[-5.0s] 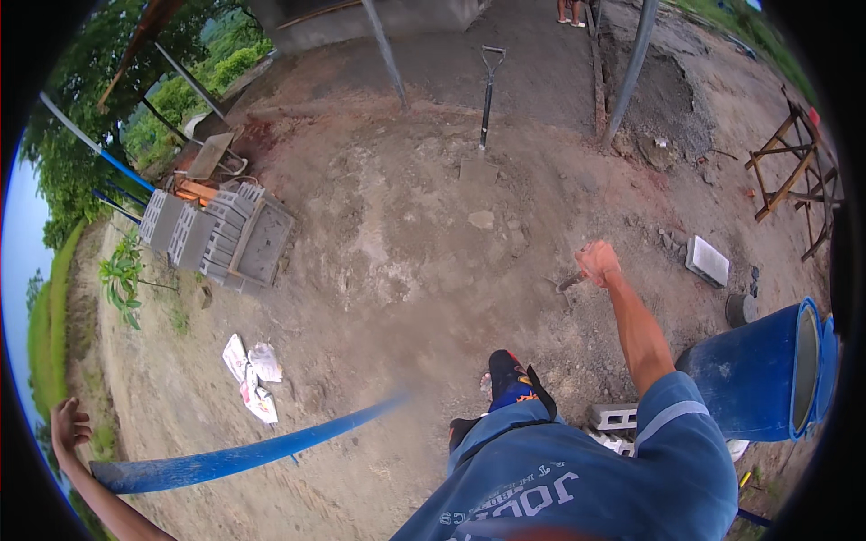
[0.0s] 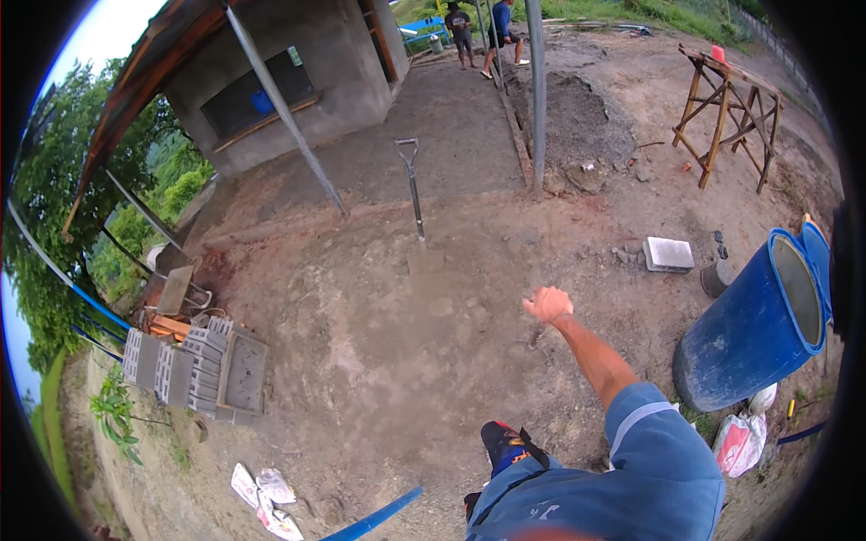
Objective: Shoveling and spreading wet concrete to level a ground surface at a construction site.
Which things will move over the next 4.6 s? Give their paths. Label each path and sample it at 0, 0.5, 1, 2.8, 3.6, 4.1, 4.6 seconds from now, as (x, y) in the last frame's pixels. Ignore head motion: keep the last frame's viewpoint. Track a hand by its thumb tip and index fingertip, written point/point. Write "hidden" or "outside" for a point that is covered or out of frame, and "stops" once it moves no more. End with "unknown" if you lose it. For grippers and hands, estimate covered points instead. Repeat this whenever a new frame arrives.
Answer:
right hand: (528, 303)/(536, 300) (530, 303)/(538, 300) (535, 300)/(544, 296) (536, 301)/(546, 297) (537, 299)/(548, 301) (536, 306)/(545, 302) (559, 323)/(568, 328)

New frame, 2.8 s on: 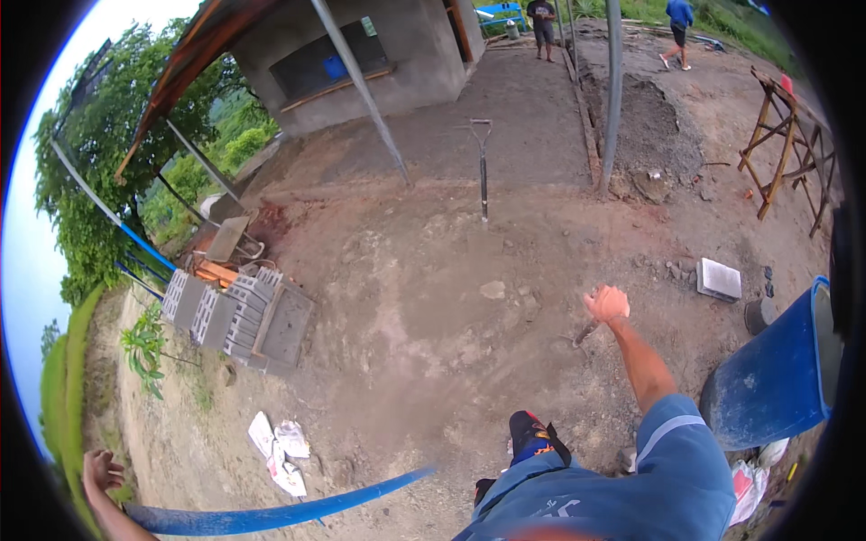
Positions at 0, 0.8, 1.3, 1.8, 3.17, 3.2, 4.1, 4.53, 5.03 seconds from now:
shovel with red D-handle: (587, 330) (587, 331) (591, 334) (596, 337) (630, 193) (628, 187) (617, 146) (619, 147) (626, 158)
right hand: (589, 298)/(599, 297) (590, 297)/(600, 301) (588, 303)/(597, 302) (607, 325)/(614, 331) (643, 159)/(648, 161) (639, 153)/(643, 154) (621, 110)/(619, 104) (621, 109)/(622, 100) (585, 168)/(587, 170)

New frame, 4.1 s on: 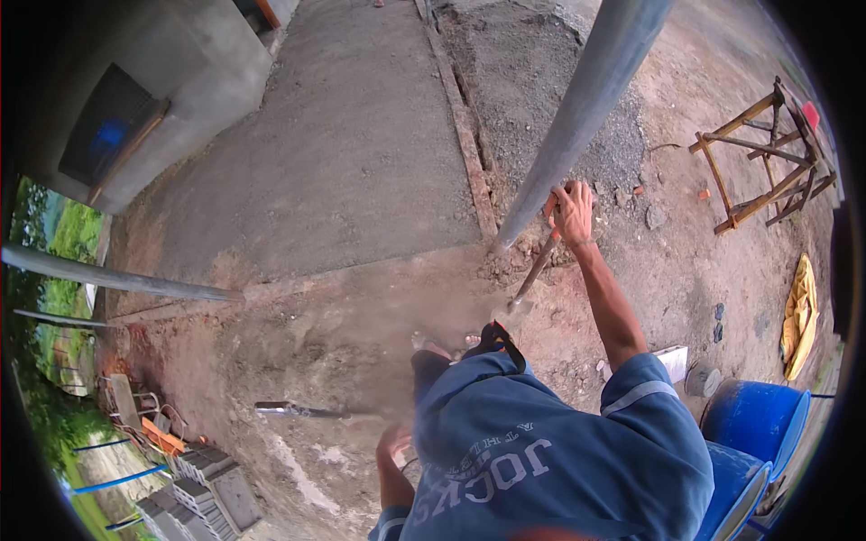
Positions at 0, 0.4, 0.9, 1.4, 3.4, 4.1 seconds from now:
left hand: (401, 425)/(403, 426) (382, 339)/(386, 339) (371, 273)/(375, 275) (340, 211)/(342, 215) (273, 40)/(277, 43) (231, 6)/(231, 8)
right hand: (559, 205)/(555, 191) (558, 201)/(565, 179) (473, 293)/(475, 283) (400, 142)/(404, 144) (367, 38)/(369, 42) outside

